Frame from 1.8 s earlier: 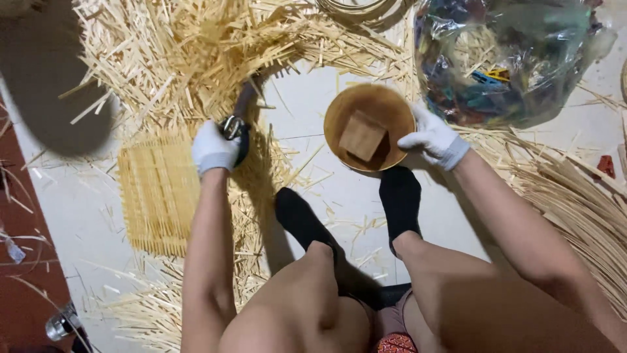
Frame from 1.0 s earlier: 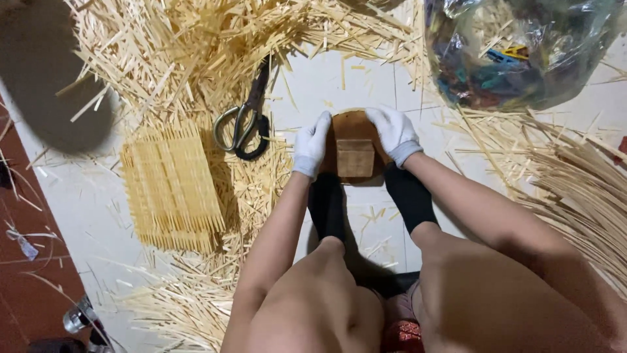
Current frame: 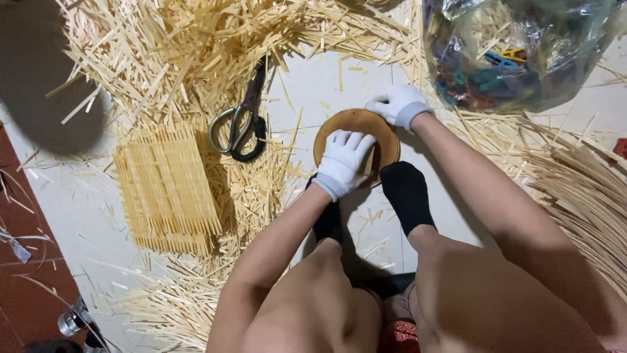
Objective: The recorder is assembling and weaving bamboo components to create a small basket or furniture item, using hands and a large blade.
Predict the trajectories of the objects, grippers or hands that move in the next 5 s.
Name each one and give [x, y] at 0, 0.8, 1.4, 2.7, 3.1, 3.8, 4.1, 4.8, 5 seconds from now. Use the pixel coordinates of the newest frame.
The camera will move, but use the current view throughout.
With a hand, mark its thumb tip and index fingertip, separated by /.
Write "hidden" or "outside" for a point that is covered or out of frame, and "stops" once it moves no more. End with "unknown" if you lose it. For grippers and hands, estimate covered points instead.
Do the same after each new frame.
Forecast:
round wooden mold with block handle: [357, 145] [289, 110] [234, 113] stops
round woven bamboo tray: [355, 149] [359, 150] [359, 154] [350, 130] [350, 156] [348, 153] [342, 138] [348, 154] [341, 141]
left hand: [367, 170]/[374, 137] [312, 119]/[288, 96] [332, 125]/[330, 126] [311, 113]/[311, 107] [326, 125]/[321, 123] [325, 121]/[323, 120] [319, 108]/[317, 100] [321, 122]/[320, 119] [316, 111]/[314, 105]
right hand: [368, 109]/[372, 105] [369, 112]/[367, 109] [352, 111]/[354, 108] [380, 101]/[384, 96] [351, 118]/[352, 112] [346, 117]/[348, 112] [365, 111]/[369, 107] [339, 116]/[343, 110] [366, 112]/[370, 108]

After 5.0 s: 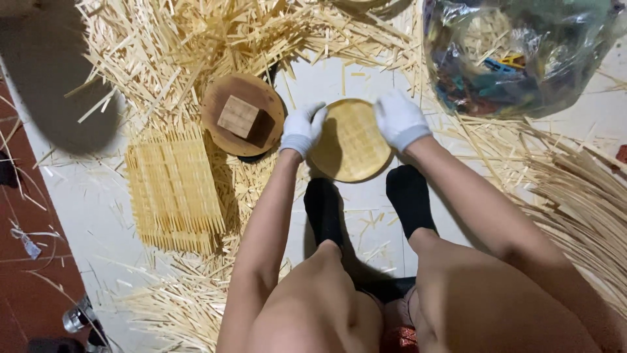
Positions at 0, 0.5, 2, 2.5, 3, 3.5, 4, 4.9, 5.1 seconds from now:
round woven bamboo tray: [350, 140] [353, 153] [364, 144] [364, 134] [370, 137] [367, 150] stops
long thin bamboo strip: hidden hidden hidden hidden hidden [431, 81] [431, 82] [406, 123] [412, 133]
left hand: [325, 110]/[323, 105] [331, 121]/[327, 118] [328, 133]/[323, 129] [327, 135]/[321, 131] [335, 123]/[330, 116] [329, 139]/[326, 135] [332, 138]/[332, 123] [338, 124]/[337, 119] [339, 122]/[339, 117]
right hand: [375, 112]/[379, 108] [344, 114]/[343, 109] [619, 162]/[624, 143] unknown

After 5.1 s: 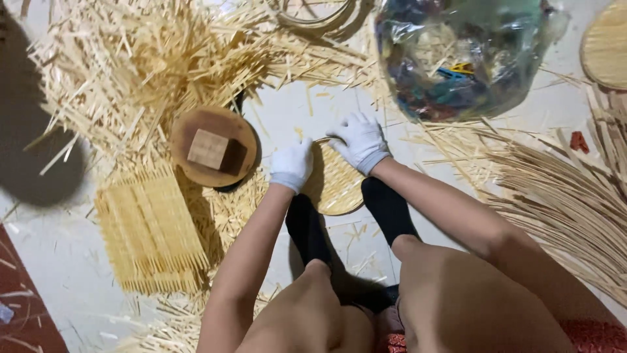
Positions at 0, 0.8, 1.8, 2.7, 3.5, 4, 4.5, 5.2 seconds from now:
round woven bamboo tray: [334, 176] [336, 177] [335, 177] [345, 152] [342, 162] [339, 175] [339, 175] [336, 169]
long thin bamboo strip: [377, 154] [381, 158] [363, 148] [334, 115] [334, 125] [325, 142] [324, 142] [324, 135]
olive-yellow clothespin: hidden hidden [348, 123] [324, 216] stops
left hand: [308, 151]/[306, 146] [308, 153]/[307, 147] [307, 153]/[306, 148] [301, 162]/[298, 161] [307, 165]/[302, 160] [306, 162]/[301, 160] [307, 159]/[310, 148] [304, 186]/[301, 147]
right hand: [331, 143]/[331, 134] [415, 48]/[434, 12] [344, 132]/[343, 116] [340, 115]/[334, 114] [350, 129]/[347, 119] [333, 148]/[329, 139] [329, 146]/[330, 140] [343, 140]/[339, 129]

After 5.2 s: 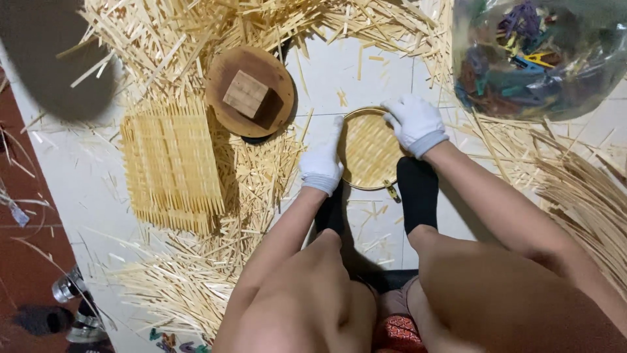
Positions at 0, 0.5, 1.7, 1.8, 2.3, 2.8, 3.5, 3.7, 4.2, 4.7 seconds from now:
round woven bamboo tray: [370, 148] [367, 150] [370, 149] [370, 149] [368, 161] [367, 161] [365, 164] stops
long thin bamboo strip: [366, 110] [370, 111] [364, 110] [367, 110] [360, 124] [362, 123] [362, 126] [362, 126] [369, 124] [351, 124]
olive-yellow clothespin: [392, 191] [392, 191] hidden hidden hidden hidden hidden hidden [395, 136] [370, 131]
left hand: [331, 158]/[338, 116] [359, 119]/[356, 110] [346, 137]/[346, 115] [355, 125]/[354, 111] [333, 145]/[336, 130] [329, 148]/[354, 121] [344, 135]/[344, 128] [341, 135]/[342, 129] [346, 134]/[348, 124] [320, 125]/[317, 122]
right hand: [385, 119]/[385, 106] [382, 117]/[382, 111] [383, 112]/[378, 107] [380, 112]/[378, 107] [376, 123]/[379, 121] [374, 126]/[378, 122] [378, 131]/[380, 130] [375, 131]/[380, 130] [386, 144]/[403, 128] [378, 130]/[380, 120]

